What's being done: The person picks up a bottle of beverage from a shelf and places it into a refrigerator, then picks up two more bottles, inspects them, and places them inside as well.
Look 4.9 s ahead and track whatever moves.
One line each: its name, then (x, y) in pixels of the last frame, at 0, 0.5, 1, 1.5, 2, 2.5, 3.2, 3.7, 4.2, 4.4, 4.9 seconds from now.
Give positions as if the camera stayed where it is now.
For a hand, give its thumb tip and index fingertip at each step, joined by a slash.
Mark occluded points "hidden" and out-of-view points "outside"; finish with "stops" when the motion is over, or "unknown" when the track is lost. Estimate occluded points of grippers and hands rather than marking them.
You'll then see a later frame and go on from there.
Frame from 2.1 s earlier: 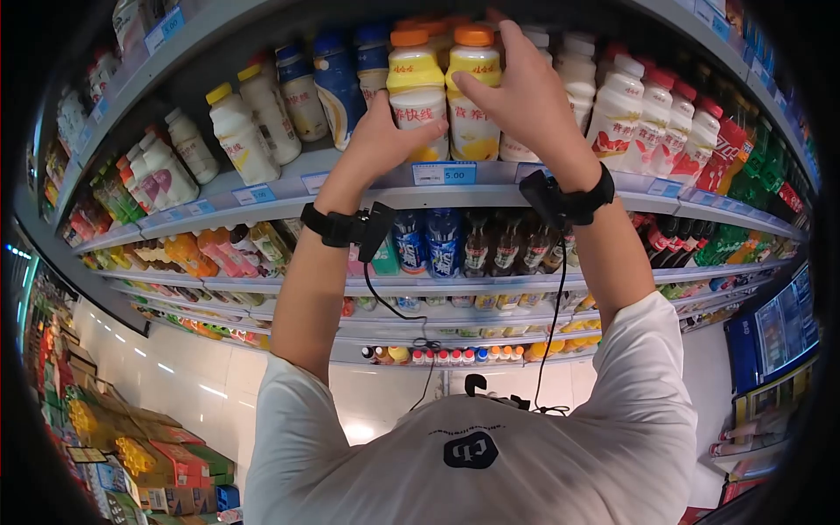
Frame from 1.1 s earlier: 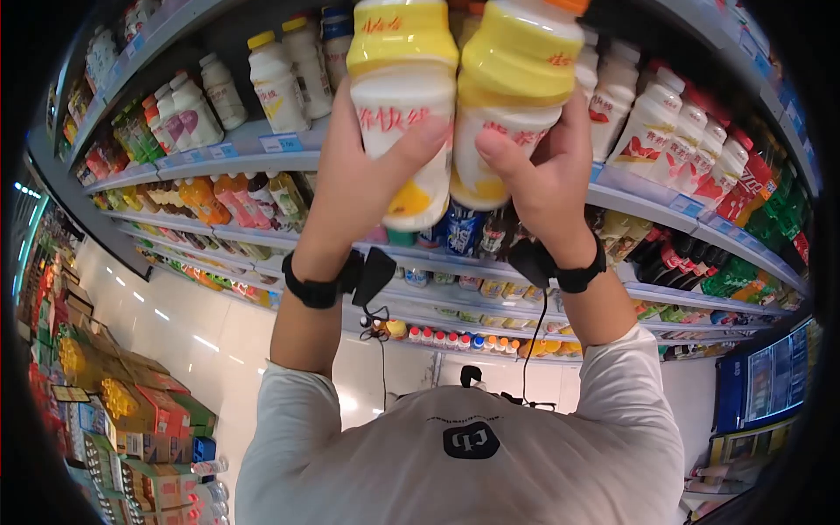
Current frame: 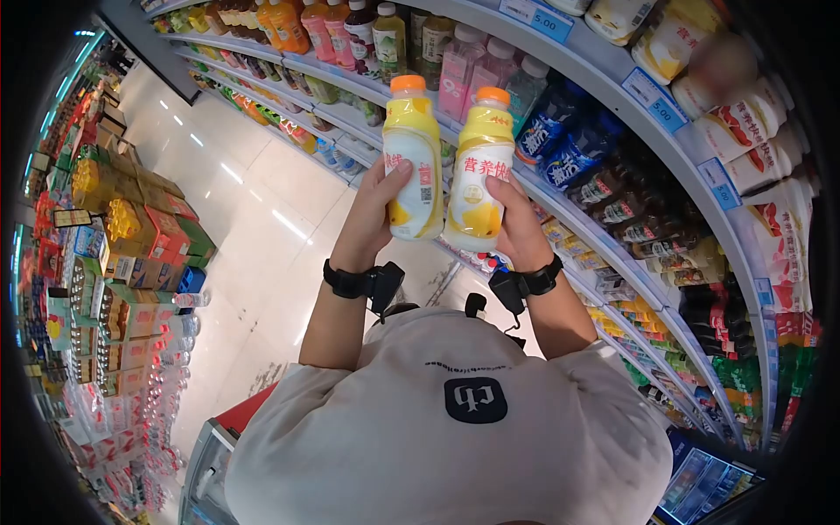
yellow and white drink bottle with orange cap: (412, 160) (408, 172) (413, 168) (414, 166) (428, 170) (440, 170) (453, 174) (468, 179) (476, 180) (473, 179) (494, 192)
yellow and white drink bottle with orange cap: (480, 169) (481, 168) (489, 163) (491, 159) (489, 165) (500, 179) (507, 181) (523, 188) (530, 188) (530, 187) (546, 204)
left hand: (405, 161)/(421, 152) (404, 178)/(425, 165) (412, 167)/(429, 156) (407, 157)/(431, 156) (429, 171)/(442, 158) (424, 165)/(448, 163) (445, 174)/(457, 163) (465, 178)/(479, 174) (465, 172)/(482, 172) (470, 175)/(479, 170) (497, 194)/(499, 182)
right hand: (483, 180)/(467, 155) (502, 173)/(483, 144) (494, 174)/(479, 149) (489, 187)/(497, 143) (509, 177)/(501, 146) (487, 199)/(494, 158) (507, 192)/(508, 154) (522, 201)/(525, 159) (546, 206)/(536, 159) (538, 205)/(536, 160) (543, 216)/(546, 175)

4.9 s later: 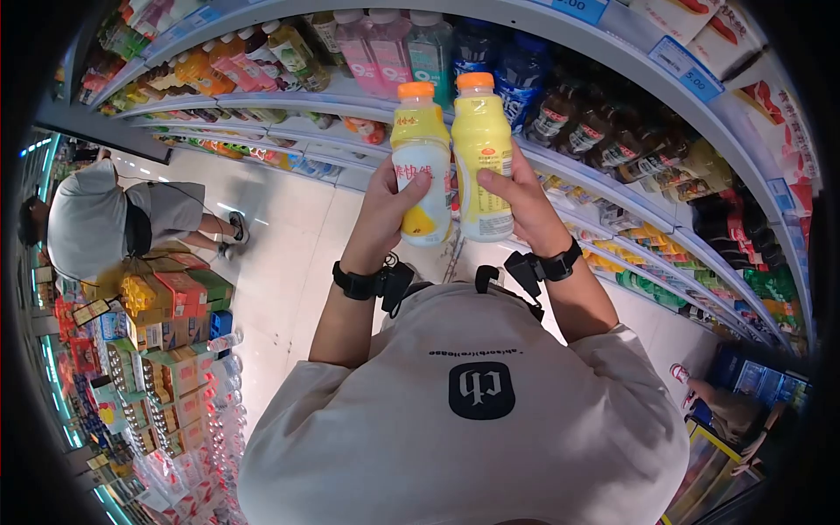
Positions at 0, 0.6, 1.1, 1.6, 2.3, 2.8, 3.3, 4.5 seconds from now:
yellow and white drink bottle with orange cap: (421, 164) (467, 169) (459, 166) (425, 164) (421, 156) (445, 156) (655, 213) (729, 441)
yellow and white drink bottle with orange cap: (482, 157) (531, 166) (518, 163) (484, 160) (480, 156) (507, 160) (680, 247) (716, 464)
left hand: (420, 168)/(427, 151) (473, 175)/(473, 153) (458, 172)/(453, 143) (427, 170)/(420, 144) (424, 158)/(415, 134) (451, 166)/(433, 133) (657, 239)/(648, 183) (729, 445)/(728, 441)
right hand: (478, 173)/(477, 125) (550, 188)/(532, 135) (517, 182)/(511, 135) (485, 181)/(480, 128) (472, 170)/(479, 126) (504, 199)/(510, 127) (667, 274)/(678, 220) (717, 464)/(717, 462)

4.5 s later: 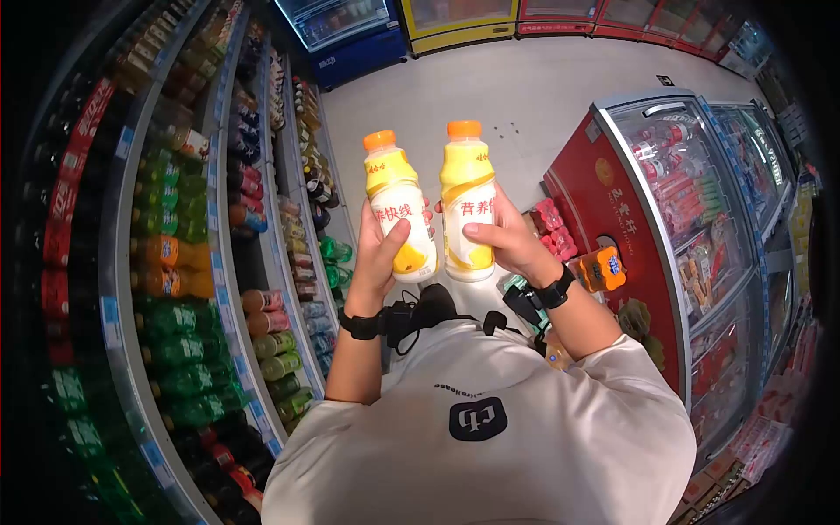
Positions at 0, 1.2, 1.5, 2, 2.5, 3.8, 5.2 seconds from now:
yellow and white drink bottle with orange cap: (398, 209) outside outside outside outside outside outside
yellow and white drink bottle with orange cap: (467, 202) outside outside outside outside outside outside
left hand: (406, 218)/(400, 187) outside outside outside outside outside outside
right hand: (468, 224)/(458, 174) outside outside outside outside outside outside

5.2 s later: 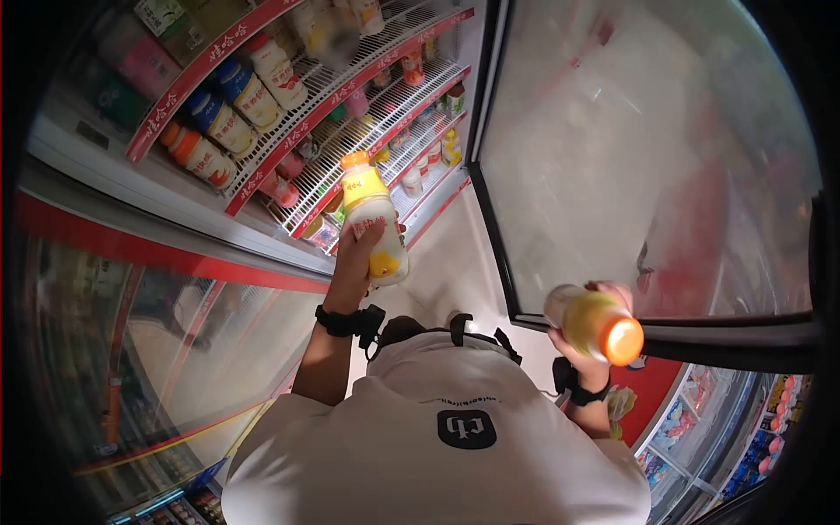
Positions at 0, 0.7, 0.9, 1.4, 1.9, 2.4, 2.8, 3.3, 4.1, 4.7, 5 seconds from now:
yellow and white drink bottle with orange cap: (373, 219) (324, 66) (334, 59) (336, 31) (331, 22) (323, 28) (317, 28) (315, 35) (297, 38) (296, 43) (298, 33)
yellow and white drink bottle with orange cap: (593, 324) (415, 49) (419, 38) (392, 18) (363, 15) (353, 21) stops
red-framed glass refrigerator door: (643, 171) outside stops
left hand: (379, 221)/(384, 207) (348, 87)/(331, 71) (354, 78)/(334, 68) (362, 53)/(332, 39) (350, 42)/(324, 29) (338, 43)/(314, 36) (334, 37)/(304, 34) (331, 63)/(309, 68) (313, 59)/(297, 66) (318, 59)/(298, 52) (311, 41)/(305, 45)
right hand: (547, 326)/(594, 286) (400, 69)/(404, 46) (405, 55)/(410, 39) (386, 41)/(387, 14) (364, 36)/(355, 9) (354, 38)/(346, 19) (350, 40)/(346, 17) (358, 48)/(354, 35) (358, 49)/(353, 33) (357, 46)/(353, 33) (357, 42)/(351, 29)

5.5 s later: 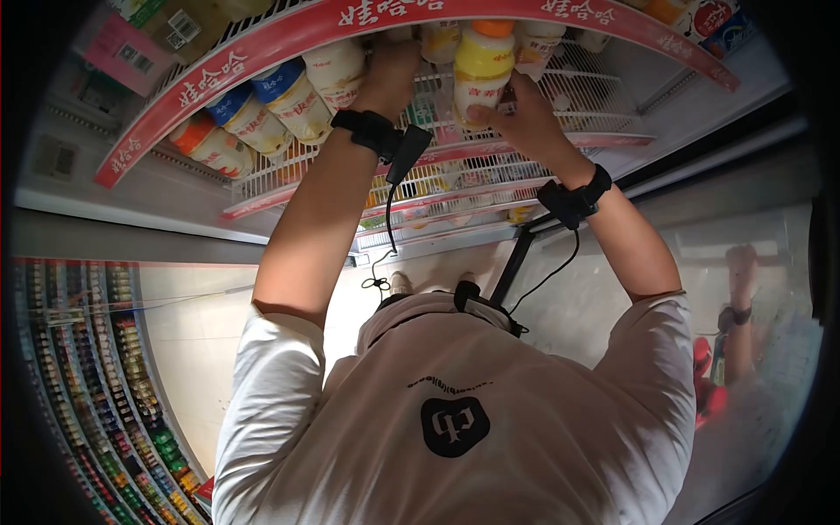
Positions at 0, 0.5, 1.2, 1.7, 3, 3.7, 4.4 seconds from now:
yellow and white drink bottle with orange cap: (482, 74) (482, 70) (481, 72) (488, 71) (479, 63) (474, 61) (419, 50)
left hand: (426, 45)/(429, 39) (413, 29)/(398, 28) (419, 27)/(402, 12) (451, 45)/(434, 34) (491, 100)/(474, 52) (482, 102)/(463, 66) (438, 73)/(408, 49)
right hand: (472, 109)/(483, 76) (471, 109)/(480, 77) (474, 112)/(480, 82) (478, 110)/(488, 80) (483, 103)/(494, 75) (482, 101)/(485, 76) (489, 108)/(488, 93)

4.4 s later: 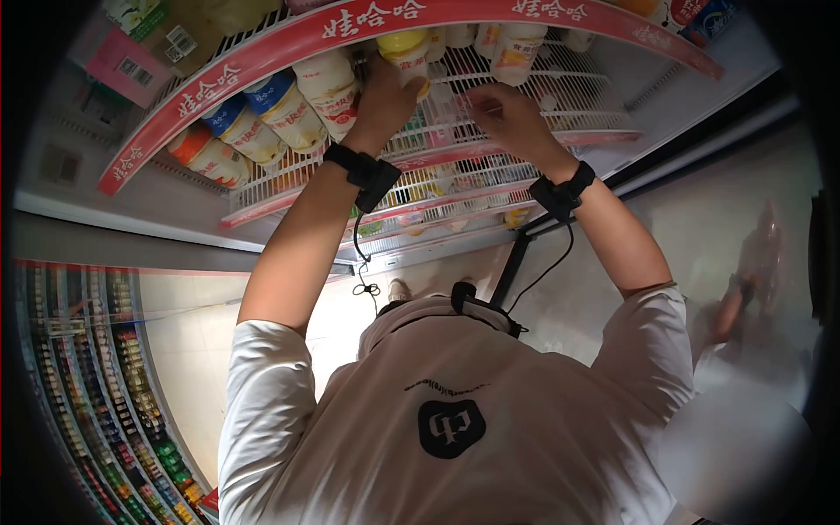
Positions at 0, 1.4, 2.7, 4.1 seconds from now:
yellow and white drink bottle with orange cap: (406, 58) (450, 70) (394, 52) (392, 56)
left hand: (424, 79)/(395, 57) (451, 119)/(444, 84) (408, 74)/(379, 60) (414, 98)/(380, 72)
right hand: (474, 111)/(473, 96) (468, 113)/(471, 87) (461, 127)/(451, 112) (462, 132)/(456, 121)

